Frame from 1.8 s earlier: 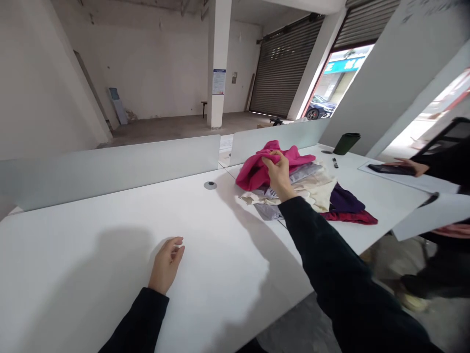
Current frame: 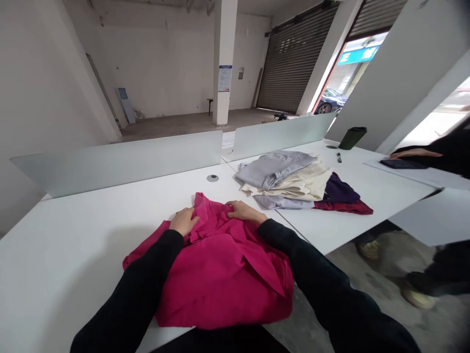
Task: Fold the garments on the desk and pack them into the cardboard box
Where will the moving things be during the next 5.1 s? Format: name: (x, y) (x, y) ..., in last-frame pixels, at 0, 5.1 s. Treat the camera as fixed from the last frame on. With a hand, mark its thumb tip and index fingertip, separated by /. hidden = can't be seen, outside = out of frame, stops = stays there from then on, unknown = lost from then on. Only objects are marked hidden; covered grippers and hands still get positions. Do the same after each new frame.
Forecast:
pink button-up shirt: (219, 267) (172, 291)
left hand: (202, 215)/(197, 213) (119, 221)/(112, 219)

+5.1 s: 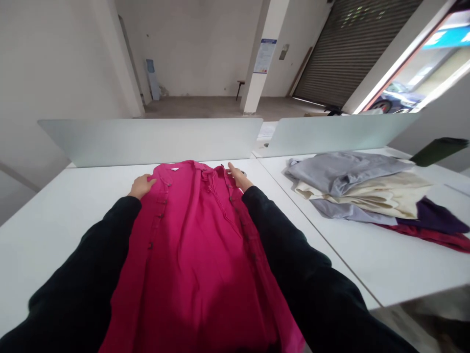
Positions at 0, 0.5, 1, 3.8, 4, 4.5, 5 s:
pink button-up shirt: (200, 253) (196, 253) (206, 229) (193, 272) (193, 269) (199, 266) (208, 263)
left hand: (156, 180)/(149, 178) (108, 155)/(103, 157) unknown

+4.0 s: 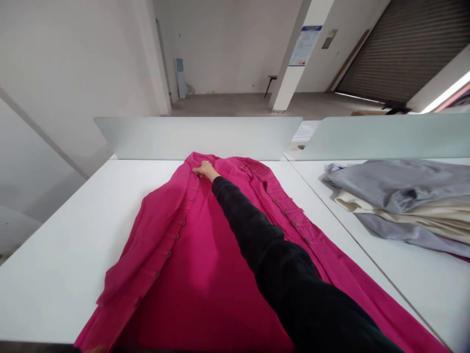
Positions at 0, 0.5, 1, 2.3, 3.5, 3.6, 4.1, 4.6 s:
pink button-up shirt: (213, 253) (218, 251) (227, 248) (235, 226) (243, 249) (241, 250) (244, 238) (243, 240)
right hand: (194, 173)/(197, 173) (211, 160)/(209, 161) (229, 169)/(224, 163) (267, 150)/(266, 149) outside outside outside outside

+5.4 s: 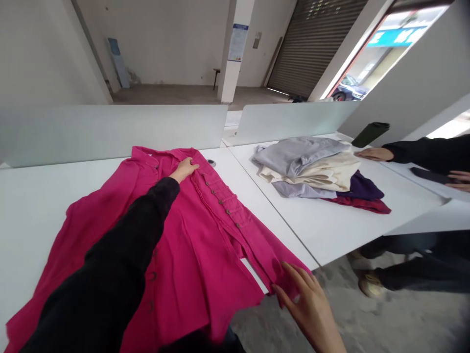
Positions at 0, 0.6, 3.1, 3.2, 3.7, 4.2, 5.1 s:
pink button-up shirt: (169, 235) (174, 224) (158, 227) (158, 229) (159, 229) (160, 228) (165, 211)
left hand: (198, 166)/(194, 159) (209, 154)/(202, 159) (156, 152)/(153, 150) (150, 156)/(150, 154) (165, 208)/(168, 197) (167, 212)/(169, 201) (200, 148)/(200, 147)
right hand: (274, 282)/(276, 263) (275, 269)/(268, 259) outside (176, 343)/(165, 343) (242, 227)/(241, 229) (286, 200)/(282, 193) unknown

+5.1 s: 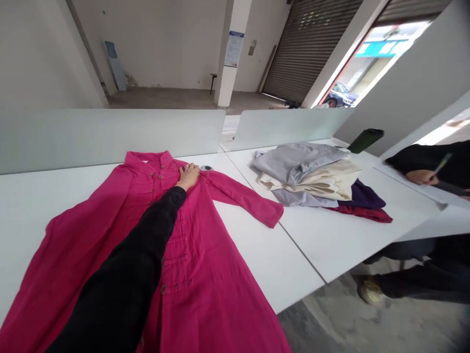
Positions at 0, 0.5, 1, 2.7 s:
pink button-up shirt: (163, 240) (155, 254) (144, 260) (148, 239)
left hand: (199, 173)/(200, 172) (143, 197)/(145, 193) outside outside/(158, 352)

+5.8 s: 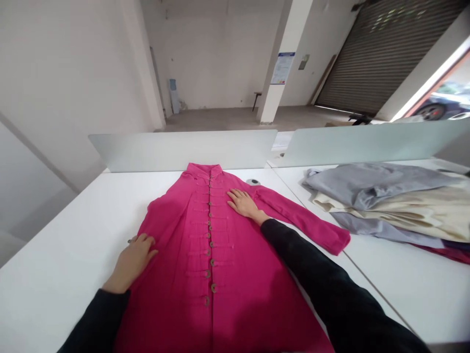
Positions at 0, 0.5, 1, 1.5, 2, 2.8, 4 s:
pink button-up shirt: (209, 247) (210, 236) (210, 226) (209, 222) (207, 213) (204, 202) (199, 192)
left hand: (154, 248)/(155, 247) (92, 183)/(91, 184) unknown
right hand: (228, 202)/(228, 193) (229, 197)/(228, 188) (280, 182)/(276, 182) (313, 201)/(313, 203) (348, 169)/(341, 172) (342, 142)/(335, 139) (339, 133)/(339, 134)

